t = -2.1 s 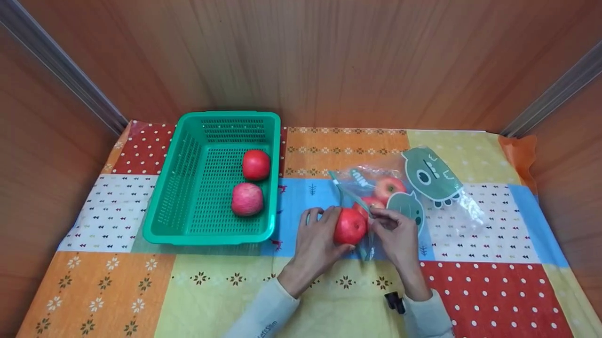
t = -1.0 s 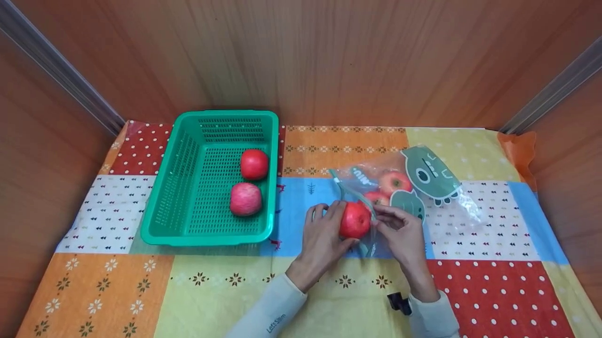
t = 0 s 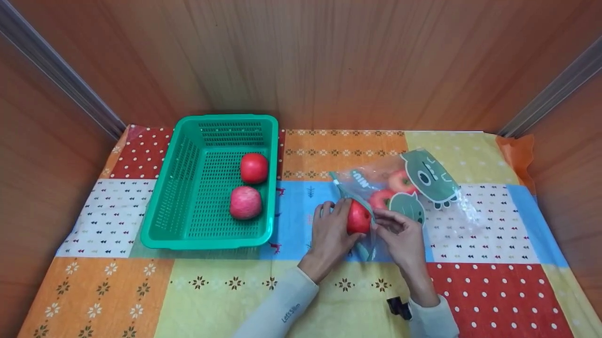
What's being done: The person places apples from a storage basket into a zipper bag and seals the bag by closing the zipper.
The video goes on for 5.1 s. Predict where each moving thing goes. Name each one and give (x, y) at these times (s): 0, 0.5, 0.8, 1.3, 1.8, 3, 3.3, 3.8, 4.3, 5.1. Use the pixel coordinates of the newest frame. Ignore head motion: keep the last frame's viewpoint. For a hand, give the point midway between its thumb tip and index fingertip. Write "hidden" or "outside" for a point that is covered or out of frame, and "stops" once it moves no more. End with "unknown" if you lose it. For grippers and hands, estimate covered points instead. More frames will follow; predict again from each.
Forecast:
left hand: (354, 217) (357, 217) (362, 218) (364, 216) (362, 217) (350, 220) (344, 218) (335, 213) (315, 203) (279, 195)

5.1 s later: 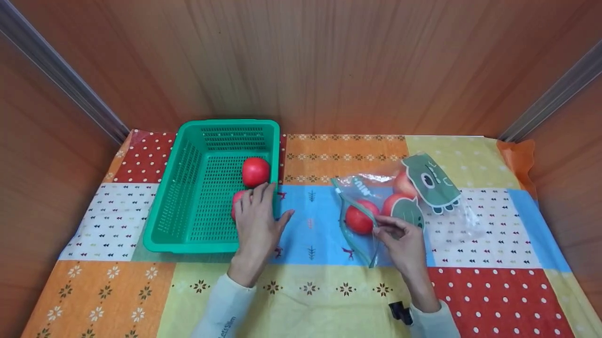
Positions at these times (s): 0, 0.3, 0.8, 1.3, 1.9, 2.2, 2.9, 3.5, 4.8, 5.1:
pinkish-red apple: (238, 201) (238, 201) (238, 201) (238, 201) (238, 201) (250, 206) (252, 208) (246, 193) (272, 198) (287, 207)
left hand: (280, 199) (267, 197) (248, 196) (235, 197) (237, 201) (241, 204) (244, 206) (238, 195) (267, 200) (281, 208)

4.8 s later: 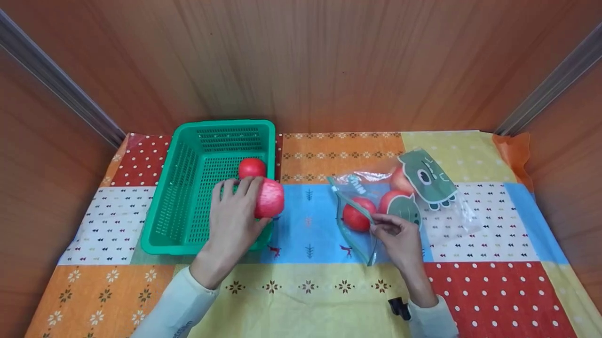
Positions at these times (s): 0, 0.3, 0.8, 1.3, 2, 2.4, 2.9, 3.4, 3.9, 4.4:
pinkish-red apple: (267, 198) (283, 206) (302, 217) (315, 225) (326, 231) (332, 231) (338, 231) (344, 233) (351, 233) (355, 231)
left hand: (264, 200) (278, 208) (299, 219) (312, 227) (323, 232) (329, 232) (336, 232) (342, 231) (348, 232) (351, 231)

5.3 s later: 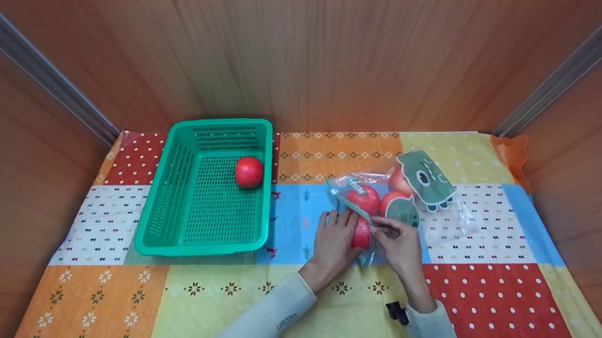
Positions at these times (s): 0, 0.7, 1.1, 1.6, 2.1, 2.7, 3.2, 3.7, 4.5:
left hand: (357, 230) (357, 230) (361, 231) (359, 231) (362, 231) (360, 230) (342, 229) (332, 226) (305, 211)

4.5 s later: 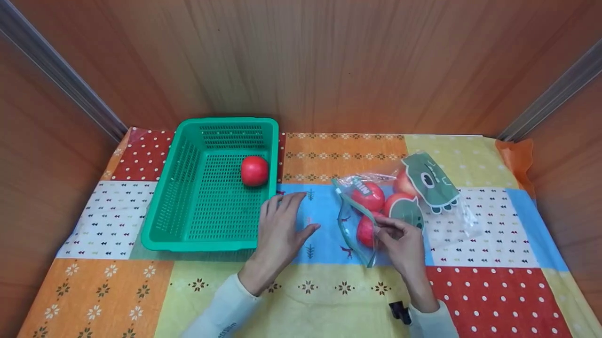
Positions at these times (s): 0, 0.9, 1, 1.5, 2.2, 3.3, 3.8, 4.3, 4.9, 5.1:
left hand: (309, 211) (271, 189) (268, 188) (254, 178) (243, 167) (248, 169) (249, 171) (249, 169) (250, 172) (248, 175)

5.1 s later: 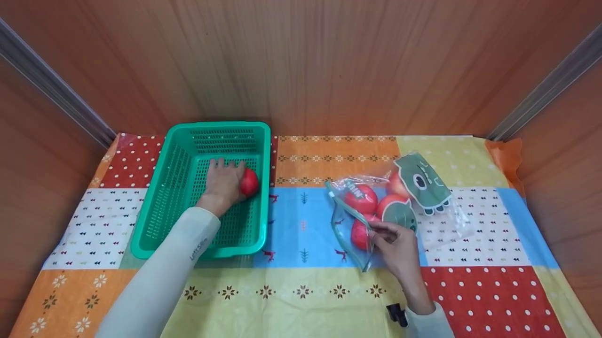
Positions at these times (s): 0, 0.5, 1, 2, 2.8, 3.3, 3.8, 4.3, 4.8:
deep red apple: (246, 182) (238, 183) (235, 179) (251, 187) (271, 193) (292, 204) (309, 219) (321, 230) (332, 237)
left hand: (241, 180) (233, 183) (228, 181) (244, 187) (265, 197) (287, 207) (303, 222) (316, 233) (327, 239)

